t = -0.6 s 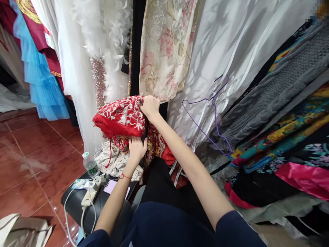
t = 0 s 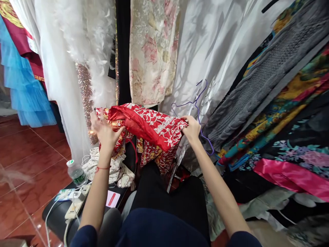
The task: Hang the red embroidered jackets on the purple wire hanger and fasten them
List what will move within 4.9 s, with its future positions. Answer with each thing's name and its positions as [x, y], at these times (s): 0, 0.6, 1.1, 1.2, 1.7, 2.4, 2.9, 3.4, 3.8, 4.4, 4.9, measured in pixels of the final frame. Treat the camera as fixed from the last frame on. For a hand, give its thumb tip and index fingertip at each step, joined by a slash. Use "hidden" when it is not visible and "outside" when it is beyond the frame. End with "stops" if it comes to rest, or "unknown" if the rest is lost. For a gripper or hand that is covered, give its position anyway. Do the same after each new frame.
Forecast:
red embroidered garment with drawstring waistband: [153, 134] [167, 151] [172, 156] [173, 156] [175, 156] [183, 157] [192, 159] [196, 158] [196, 149] [192, 148] [192, 148]
purple wire hanger: [194, 115] [194, 115] [194, 115] [194, 115] [194, 115] [193, 115] [193, 115] [192, 116] [190, 113] [188, 111] [187, 110]
left hand: [124, 125]/[109, 115] [177, 119]/[175, 119] [184, 121]/[179, 122] [185, 122]/[179, 123] [179, 123]/[172, 125] unknown
right hand: [183, 124]/[179, 118] [191, 160]/[183, 137] [183, 172]/[176, 158] [183, 174]/[177, 161] [198, 166]/[199, 158] [214, 156]/[216, 157] [230, 154]/[225, 153] [232, 142]/[228, 141] [218, 116]/[213, 118] [200, 121]/[200, 119] [199, 122]/[199, 120]

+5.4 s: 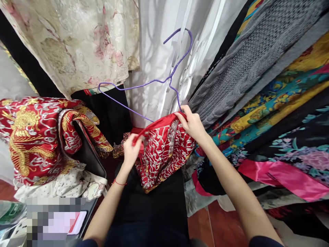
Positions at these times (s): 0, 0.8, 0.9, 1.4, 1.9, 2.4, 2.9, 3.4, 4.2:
red embroidered garment with drawstring waistband: [162, 151] [160, 151] [159, 151] [159, 151] [160, 143] [172, 144] [169, 146] [164, 145] [158, 144]
purple wire hanger: [158, 98] [157, 99] [158, 99] [158, 99] [167, 98] [180, 95] [176, 95] stops
left hand: [143, 139]/[143, 141] [132, 135]/[131, 132] [138, 133]/[137, 128] [136, 142]/[130, 140] [113, 104]/[113, 110] [157, 121]/[149, 133] [141, 106]/[140, 108] [131, 101]/[129, 110] [134, 112]/[135, 101]
right hand: [175, 115]/[175, 112] [178, 115]/[177, 114] [179, 115]/[178, 114] [179, 116]/[178, 114] [192, 112]/[191, 110] [205, 110]/[204, 107] [195, 119]/[196, 114] [151, 104]/[157, 108] [136, 102]/[143, 102]

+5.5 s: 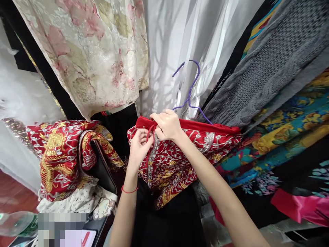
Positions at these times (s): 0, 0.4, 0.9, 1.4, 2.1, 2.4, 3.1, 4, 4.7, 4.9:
red embroidered garment with drawstring waistband: [174, 156] [173, 158] [175, 161] [181, 160] [173, 158] stops
left hand: [156, 137]/[150, 135] [148, 136]/[151, 139] [164, 136]/[165, 141] [176, 143]/[180, 145] [150, 159]/[147, 159] [150, 159]/[146, 159] [150, 162]/[150, 164] [149, 159]/[148, 161] stops
right hand: [155, 127]/[150, 120] [149, 131]/[151, 122] [145, 131]/[151, 122] [150, 115]/[154, 125] [153, 117]/[155, 128] [152, 117]/[155, 129] [153, 118]/[155, 129] [153, 116]/[155, 125] stops

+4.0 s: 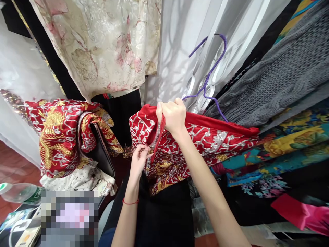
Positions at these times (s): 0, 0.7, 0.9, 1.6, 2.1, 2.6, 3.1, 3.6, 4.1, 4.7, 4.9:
purple wire hanger: [202, 105] [202, 105] [201, 105] [201, 105] [202, 106] [202, 106] [201, 106] [202, 107] [196, 110] stops
left hand: [149, 148]/[148, 150] [151, 148]/[148, 150] [150, 146]/[147, 149] [150, 142]/[148, 144] [150, 139]/[149, 140] [151, 139]/[149, 139] [149, 139]/[149, 139] [146, 138]/[147, 143] [144, 140]/[145, 145] [146, 141]/[146, 139] [148, 142]/[149, 143]
right hand: [158, 103]/[159, 114] [158, 102]/[158, 112] [157, 102]/[158, 112] [157, 102]/[158, 112] [156, 103]/[157, 112] [156, 102]/[157, 112] [156, 103]/[158, 112] [156, 106]/[154, 108] [150, 138]/[145, 136] [150, 136]/[148, 138] [154, 130]/[150, 133]

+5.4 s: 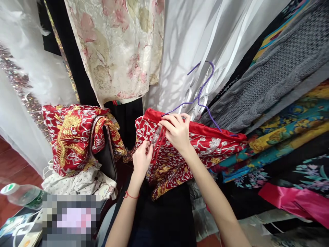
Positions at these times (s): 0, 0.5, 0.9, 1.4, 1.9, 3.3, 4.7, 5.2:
left hand: [152, 146]/[152, 148] [155, 158]/[159, 161] [149, 158]/[154, 158] [159, 161]/[158, 155] [156, 144]/[155, 141] [153, 134]/[149, 129] [153, 136]/[151, 132] [141, 120]/[143, 123]
right hand: [161, 123]/[159, 124] [160, 147]/[157, 140] [159, 145]/[157, 147] [155, 145]/[158, 144] [159, 143]/[156, 141] [159, 138]/[157, 135] [162, 137]/[160, 137] [162, 130]/[159, 132]

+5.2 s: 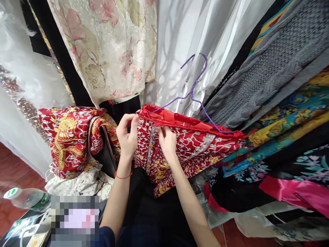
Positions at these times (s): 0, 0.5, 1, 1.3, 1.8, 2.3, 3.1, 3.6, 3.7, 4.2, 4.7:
red embroidered garment with drawstring waistband: [179, 146] [181, 146] [175, 147] [174, 148] [175, 148] [174, 146] [174, 149] [175, 149] [175, 148] [174, 147] [170, 143]
purple wire hanger: [190, 110] [190, 110] [190, 110] [190, 110] [190, 110] [190, 110] [190, 110] [190, 110] [190, 110] [190, 110] [193, 103]
left hand: [136, 118]/[139, 121] [156, 133]/[156, 137] [154, 116]/[154, 119] [152, 116]/[151, 117] [145, 115]/[146, 120] [160, 131]/[159, 132] [145, 111]/[144, 112] [138, 111]/[138, 112] [139, 113]/[139, 112] [148, 113]/[149, 108] [146, 111]/[140, 108]
right hand: [160, 127]/[157, 129] [154, 118]/[155, 125] [161, 114]/[160, 119] [166, 111]/[164, 116] [162, 121]/[159, 123] [159, 126]/[153, 127] [170, 119]/[167, 119] [177, 122]/[173, 123] [177, 123]/[173, 123] [217, 134]/[221, 132] [217, 115]/[217, 114]

